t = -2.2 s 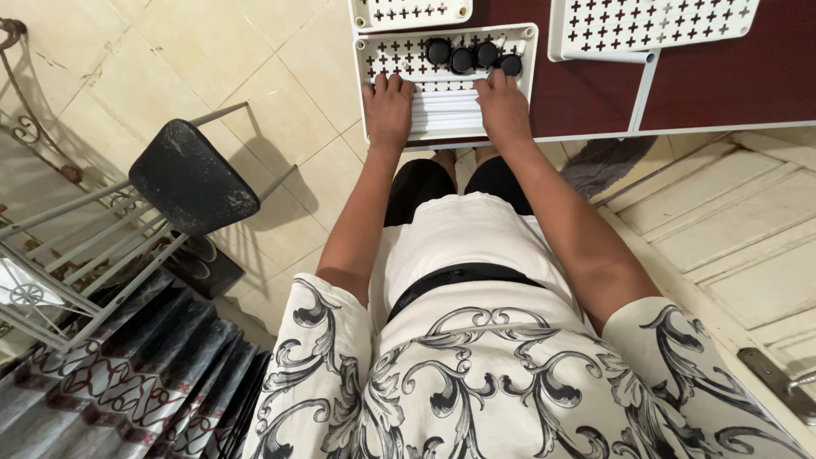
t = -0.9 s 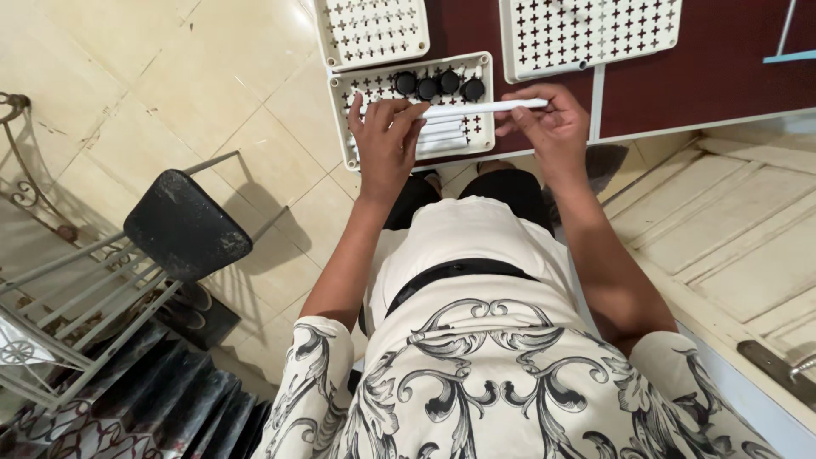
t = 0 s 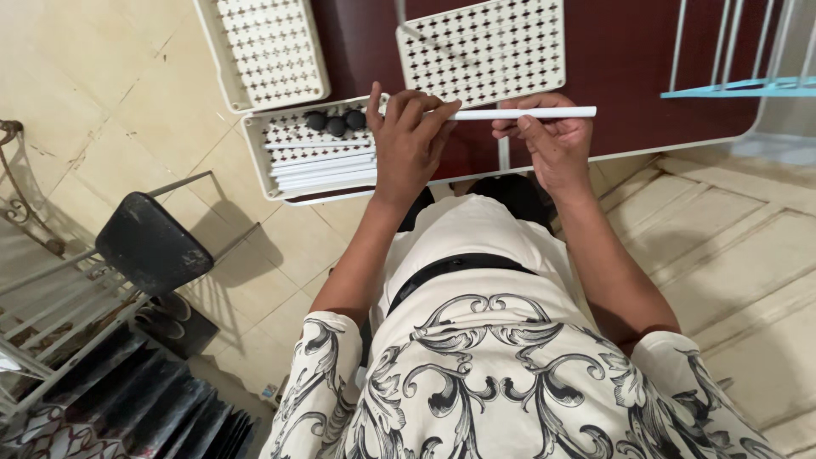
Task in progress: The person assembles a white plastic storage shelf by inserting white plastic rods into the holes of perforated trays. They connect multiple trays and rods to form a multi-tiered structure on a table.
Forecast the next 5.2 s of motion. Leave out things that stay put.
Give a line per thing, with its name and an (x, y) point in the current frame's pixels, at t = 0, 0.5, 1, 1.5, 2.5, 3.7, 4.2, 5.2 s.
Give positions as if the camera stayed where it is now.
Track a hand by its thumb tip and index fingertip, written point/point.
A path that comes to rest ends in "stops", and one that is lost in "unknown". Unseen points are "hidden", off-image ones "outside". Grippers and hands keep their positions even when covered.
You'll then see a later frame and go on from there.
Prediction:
white plastic rod: (491, 113) (512, 104) (526, 98) (535, 92) (512, 89) (513, 85) (626, 71) (626, 71)
left hand: (453, 122)/(457, 104) (457, 112)/(462, 96) (475, 102)/(481, 90) (477, 112)/(482, 83) (463, 116)/(482, 82) (461, 123)/(482, 85) (458, 119)/(469, 83) (393, 189)/(403, 167)
right hand: (522, 118)/(521, 106) (540, 100)/(541, 92) (539, 96)/(537, 88) (537, 92)/(537, 83) (505, 88)/(514, 81) (495, 83)/(516, 83) (512, 103)/(521, 93) (430, 166)/(432, 154)

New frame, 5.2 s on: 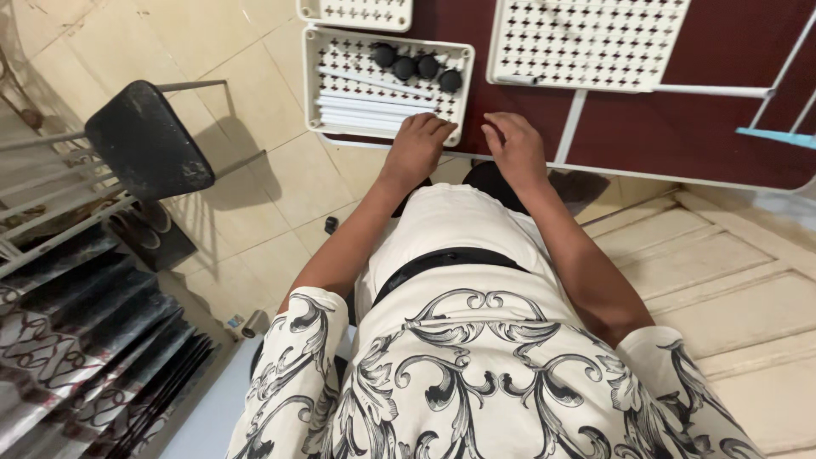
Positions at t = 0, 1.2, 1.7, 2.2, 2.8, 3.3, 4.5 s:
white plastic rod: (375, 82) (418, 66) (419, 74) (436, 80) (511, 88) (564, 76) outside
left hand: (436, 146)/(453, 124) (374, 67)/(376, 62) (373, 83)/(375, 73) (392, 87)/(397, 74) (450, 83)/(457, 67) (485, 63)/(495, 51) (495, 31)/outside
right hand: (485, 128)/(489, 116) (463, 84)/(460, 75) (465, 91)/(463, 76) (473, 97)/(475, 77) (558, 100)/(567, 83) (606, 83)/(617, 64) (618, 3)/outside

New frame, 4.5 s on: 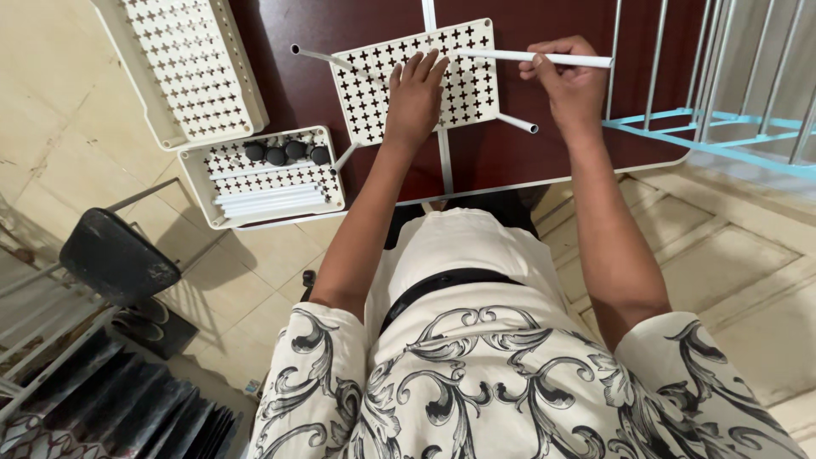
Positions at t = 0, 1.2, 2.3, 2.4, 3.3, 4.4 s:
white plastic rod: (533, 56) (502, 10) (496, 15) (498, 13) (510, 21) (510, 21)
left hand: (438, 90)/(444, 59) (451, 68)/(465, 27) (454, 78)/(467, 32) (454, 80)/(465, 36) (455, 135)/(450, 91) (363, 159)/(353, 124)
right hand: (537, 53)/(541, 49) (495, 15)/(507, 13) (485, 22)/(502, 22) (488, 27)/(502, 13) (579, 56)/(584, 40) (433, 124)/(434, 99)

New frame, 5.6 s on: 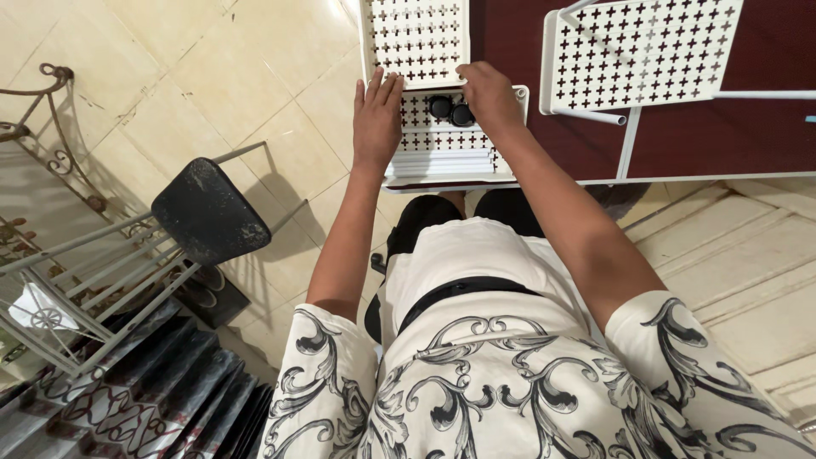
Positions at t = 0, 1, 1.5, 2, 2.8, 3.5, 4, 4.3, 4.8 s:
white perforated tray: (416, 32) (437, 28) (440, 31) (444, 78) (509, 157) (517, 157) (500, 139) (495, 128) (496, 107)
left hand: (393, 110)/(399, 79) (383, 82)/(364, 47) (375, 91)/(352, 58) (304, 85)/(302, 50) (362, 114)/(355, 67) (419, 173)/(408, 143) (422, 150)/(417, 121) (418, 144)/(413, 116) (418, 126)/(414, 96)
right hand: (466, 86)/(458, 69) (479, 103)/(476, 84) (481, 121)/(486, 83) (580, 44)/(600, 4) (646, 120)/(655, 99) (624, 151)/(626, 138) (578, 139)/(582, 135) (570, 128)/(575, 124) (573, 109)/(577, 104)

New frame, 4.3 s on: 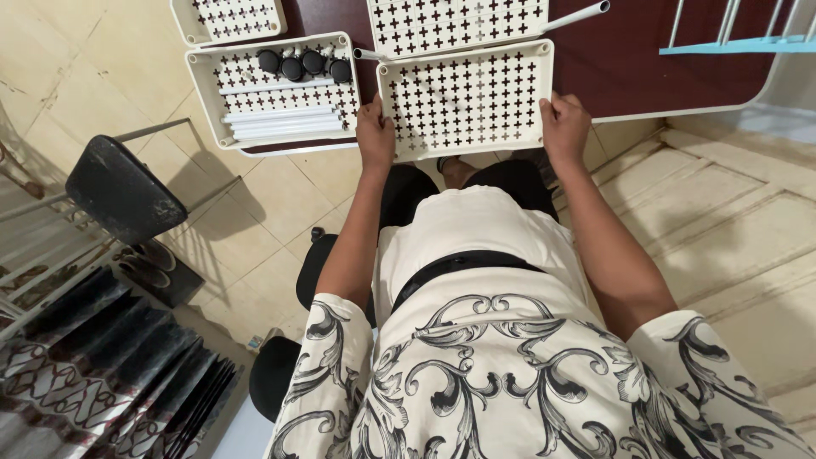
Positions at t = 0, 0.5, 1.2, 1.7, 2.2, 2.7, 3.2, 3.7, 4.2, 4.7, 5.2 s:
white plastic rod: (576, 17) (576, 17) (576, 17) (576, 17) (576, 17) (576, 17) (576, 17) outside (623, 27) (619, 161) hidden
white plastic rod: hidden hidden hidden hidden hidden hidden hidden hidden hidden (651, 69) (605, 145)
white perforated tray with rod legs: (459, 20) (459, 20) (459, 20) (459, 20) (459, 20) (459, 20) (459, 20) outside outside (507, 44) (530, 99)
white perforated tray: (465, 101) (467, 78) (471, 22) (470, 17) (465, 18) (480, 53) stops
left hand: (386, 121)/(379, 90) (385, 101)/(379, 68) (390, 60)/(374, 21) (392, 54)/(375, 16) (391, 56)/(374, 23) (373, 11)/outside outside outside/(386, 5) outside/(380, 5) (363, 31)/(370, 12) (363, 64)/(371, 74)
right hand: (542, 101)/(546, 97) (544, 81)/(548, 76) (552, 33)/(556, 21) (553, 29)/(553, 15) (547, 35)/(551, 17) outside outside outside outside outside (621, 14)/(619, 13)

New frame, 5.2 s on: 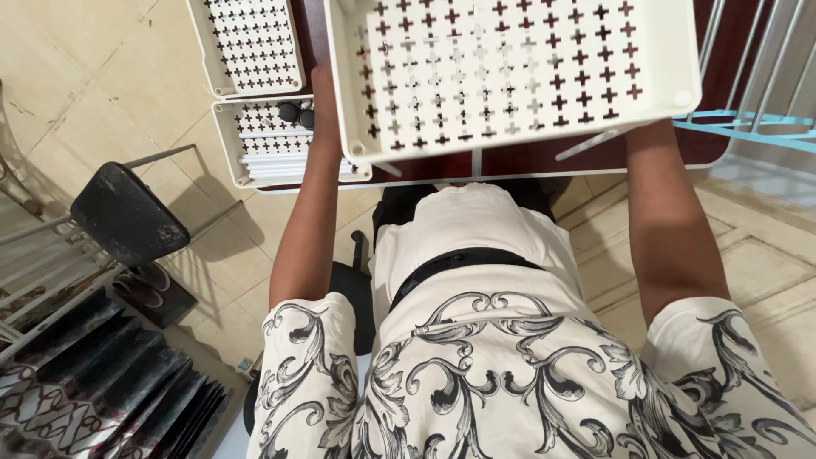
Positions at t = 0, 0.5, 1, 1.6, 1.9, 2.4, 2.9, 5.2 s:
white perforated tray with rod legs: (510, 61) (499, 92) (494, 94) (495, 82) (496, 83) (500, 72) (498, 72) hidden
left hand: (357, 65)/(364, 75) (351, 55)/(365, 75) (370, 55)/(371, 67) (368, 42)/(371, 23) (336, 85)/(336, 55) (374, 102)/(356, 65) (372, 98)/(353, 61) unknown
right hand: (600, 20)/(599, 19) (579, 35)/(577, 30) (569, 38)/(567, 29) (570, 43)/(566, 31) (571, 41)/(567, 28) (660, 33)/(657, 14) (621, 84)/(637, 38) unknown

